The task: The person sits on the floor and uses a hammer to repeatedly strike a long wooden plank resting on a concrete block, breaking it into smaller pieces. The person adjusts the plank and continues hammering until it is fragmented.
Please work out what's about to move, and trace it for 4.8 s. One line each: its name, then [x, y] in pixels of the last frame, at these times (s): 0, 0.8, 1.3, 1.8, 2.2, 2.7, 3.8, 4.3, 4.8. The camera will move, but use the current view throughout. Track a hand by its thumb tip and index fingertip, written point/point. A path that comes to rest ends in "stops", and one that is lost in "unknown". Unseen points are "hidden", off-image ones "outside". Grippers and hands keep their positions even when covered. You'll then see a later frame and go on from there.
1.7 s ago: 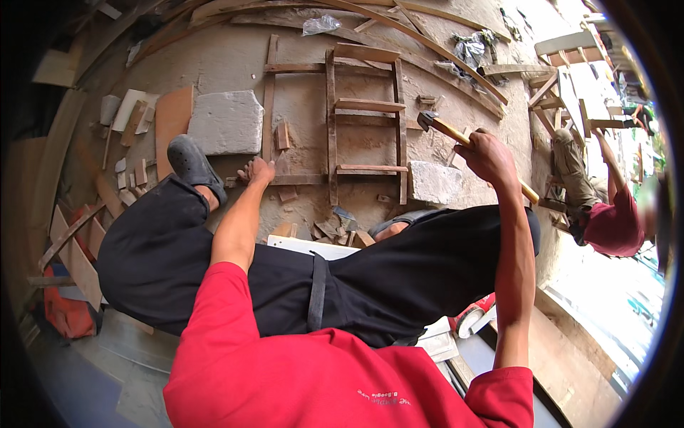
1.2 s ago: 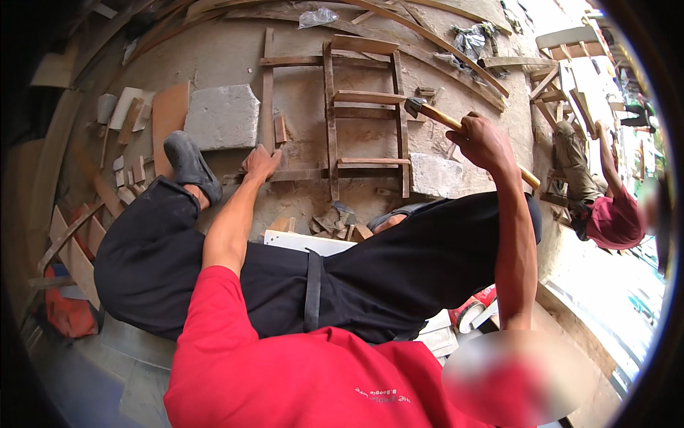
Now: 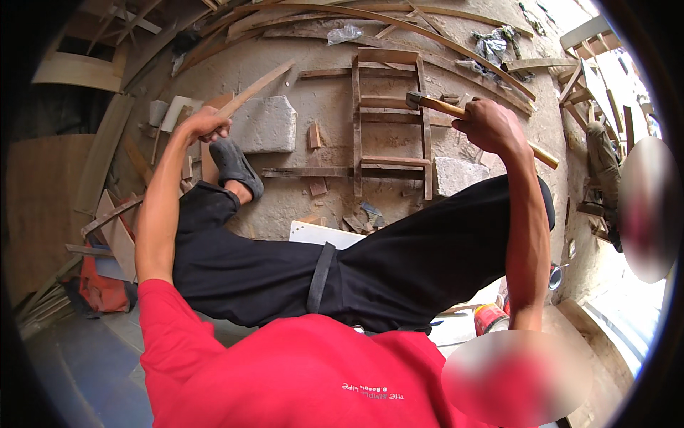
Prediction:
claw hammer with wooden handle: [476, 121] [482, 134] [481, 134] [468, 127] [444, 112] [466, 150] [239, 177] [118, 71] outside
thin light-brown wooden slat: [246, 95] [267, 84] [247, 69] [265, 89] [263, 88] [268, 87] [248, 92] stops
left hand: [229, 121]/[225, 126] [255, 117]/[249, 113] [228, 100]/[227, 96] [268, 137]/[258, 130] [274, 152]/[263, 147] [289, 130]/[278, 134] [199, 191]/[208, 187] [130, 278]/[134, 278] [87, 199]/[95, 202]
right hand: [456, 125]/[473, 126] [465, 138]/[479, 138] [465, 138]/[478, 137] [446, 133]/[461, 130] [425, 122]/[437, 117] [445, 157]/[459, 154] [222, 198]/[247, 209] [110, 86]/[117, 94] outside

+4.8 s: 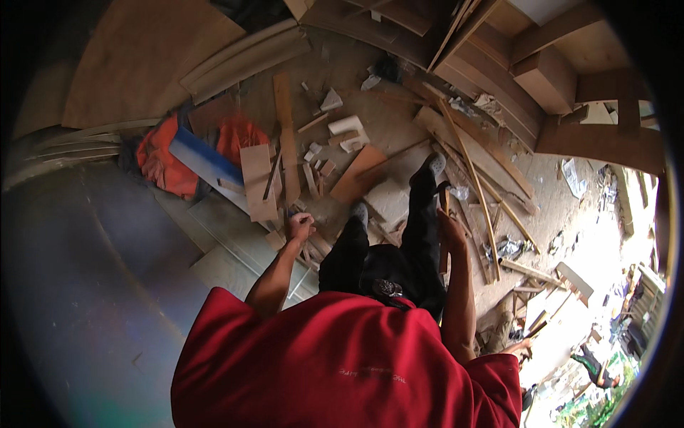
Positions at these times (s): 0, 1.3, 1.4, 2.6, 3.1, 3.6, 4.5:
claw hammer with wooden handle: [446, 219] [430, 194] [423, 198] [473, 206] [460, 182] [444, 149] [473, 166]
long dark weathered wooden plank: hidden hidden hidden hidden [486, 93] [460, 101] [502, 116]
left hand: [311, 216]/[310, 215] [329, 231]/[331, 235] [327, 237]/[329, 241] [395, 145]/[392, 148] [428, 115]/[421, 119] [438, 93]/[439, 89] [464, 98]/[475, 94]
right hand: [439, 210]/[439, 221] [419, 193]/[426, 200] [411, 195]/[417, 202] [473, 187]/[466, 197] [459, 167]/[456, 176] [442, 141]/[438, 146] [475, 159]/[469, 163]

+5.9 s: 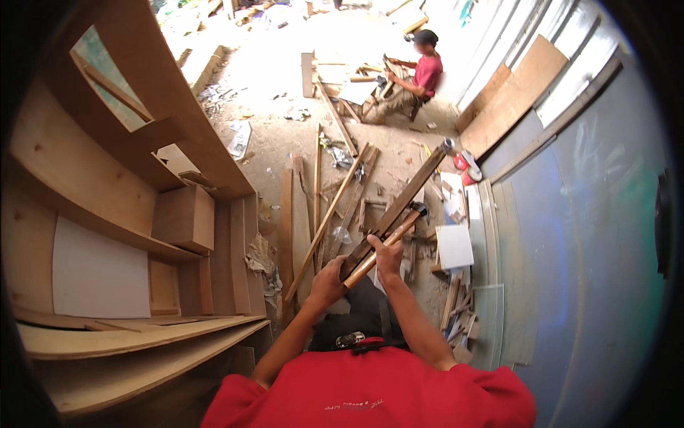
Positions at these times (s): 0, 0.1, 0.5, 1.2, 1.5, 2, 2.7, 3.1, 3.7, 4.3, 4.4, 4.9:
claw hammer with wooden handle: [388, 243] [392, 249] [408, 253] [420, 236] [431, 236] [453, 234] [484, 226] [481, 206] [463, 169] [478, 161] [478, 162] [476, 186]
long dark weathered wooden plank: [393, 213] [398, 222] [416, 228] [425, 219] [436, 223] [462, 221] [493, 208] [489, 185] [456, 147] [475, 156] [478, 160] [476, 189]
left hand: [352, 278]/[346, 258] [357, 280]/[353, 260] [371, 276]/[369, 258] [384, 247]/[378, 235] [393, 241]/[386, 230] [414, 238]/[406, 229] [464, 221]/[448, 217] [465, 207]/[450, 205] [452, 187]/[438, 193] [482, 171]/[471, 180] [485, 173]/[473, 182] [485, 200]/[476, 212]
right hand: [372, 235]/[383, 233] [378, 239]/[387, 238] [402, 237]/[404, 241] [416, 223]/[413, 230] [431, 223]/[425, 230] [453, 220]/[448, 229] [483, 214]/[479, 216] [477, 193]/[475, 195] [454, 161]/[451, 162] [469, 156]/[465, 158] [471, 156]/[467, 159] [467, 182]/[463, 185]

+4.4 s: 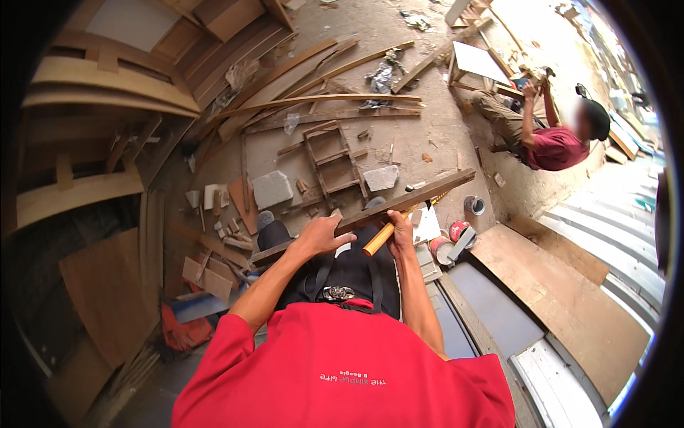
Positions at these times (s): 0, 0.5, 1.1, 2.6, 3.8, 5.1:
claw hammer with wooden handle: [388, 228] [338, 230] [300, 247] [331, 187] [335, 165] [338, 158]
long dark weathered wooden plank: [363, 217] [313, 223] [255, 230] [266, 172] [273, 166] [292, 171]
left hand: [354, 238]/[337, 223] [305, 247]/[293, 237] [248, 248]/[245, 244] [262, 185]/[256, 179] [256, 195]/[254, 194] [266, 195]/[257, 191]
right hand: [389, 210]/[388, 206] [333, 212]/[334, 209] [290, 237]/[295, 240] [323, 188]/[328, 190] [326, 161]/[330, 160] [331, 151]/[336, 146]

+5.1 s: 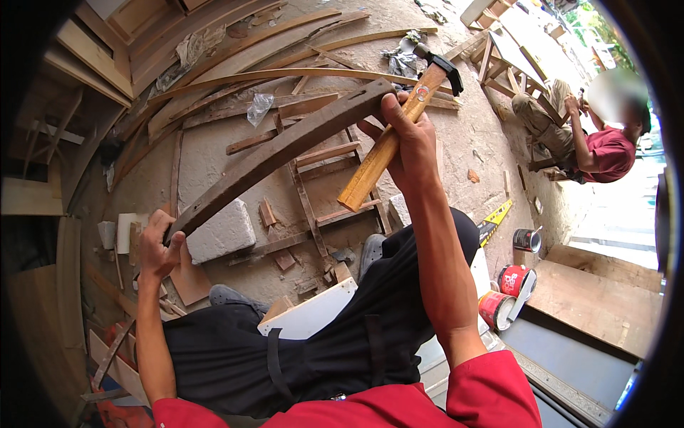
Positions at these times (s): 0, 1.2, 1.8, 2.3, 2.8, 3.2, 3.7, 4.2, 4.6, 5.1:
claw hammer with wooden handle: [400, 126] [395, 123] [366, 130] [335, 138] [345, 139] [324, 159] [355, 230] [366, 220] [351, 217] [350, 219]
long dark weathered wooden plank: [256, 164] [239, 182] [221, 189] [170, 226] [191, 215] [221, 199] [256, 219] [251, 214] [252, 202] [256, 202]
left hand: [187, 235]/[172, 226] [172, 233]/[175, 252] [163, 222]/[165, 239] [141, 231]/[142, 240] [139, 239]/[135, 237] [201, 197]/[232, 207] [264, 195]/[270, 201] [278, 227]/[257, 229] [274, 227]/[256, 227] [281, 238]/[263, 236]
right hand: [388, 99]/[393, 97] [373, 106]/[389, 97] [343, 109]/[354, 100] [316, 125]/[321, 122] [323, 124]/[328, 124] [298, 156]/[309, 149] [325, 242]/[334, 225] [345, 216]/[353, 213] [329, 216]/[342, 211] [326, 216]/[336, 217]

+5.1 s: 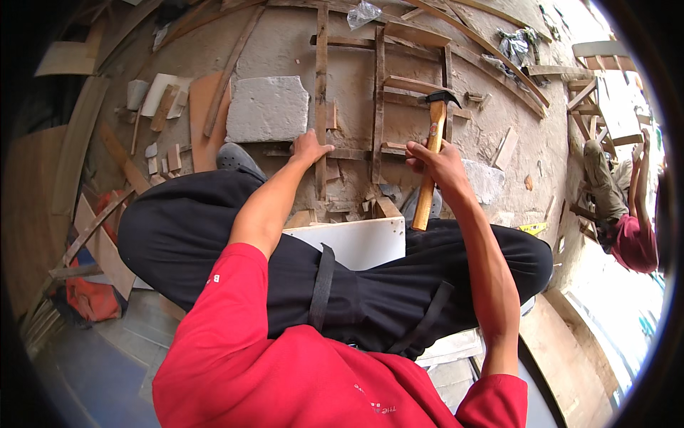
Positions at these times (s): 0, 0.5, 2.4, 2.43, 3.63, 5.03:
claw hammer with wooden handle: [432, 157] [424, 150] [365, 142] [365, 142] [320, 145] [316, 148]
long dark weathered wooden plank: [321, 102] [318, 103] [156, 100] [158, 101] [164, 104] [160, 114]
left hand: [332, 148]/[312, 138] [326, 138]/[313, 132] [212, 73]/[212, 76] [208, 72]/[211, 77] [204, 87]/[209, 100] [192, 94]/[199, 107]
right hand: [410, 143]/[417, 149] [406, 135]/[409, 142] [350, 144]/[364, 148] [349, 143]/[363, 147] [308, 132]/[317, 141] [304, 141]/[313, 144]

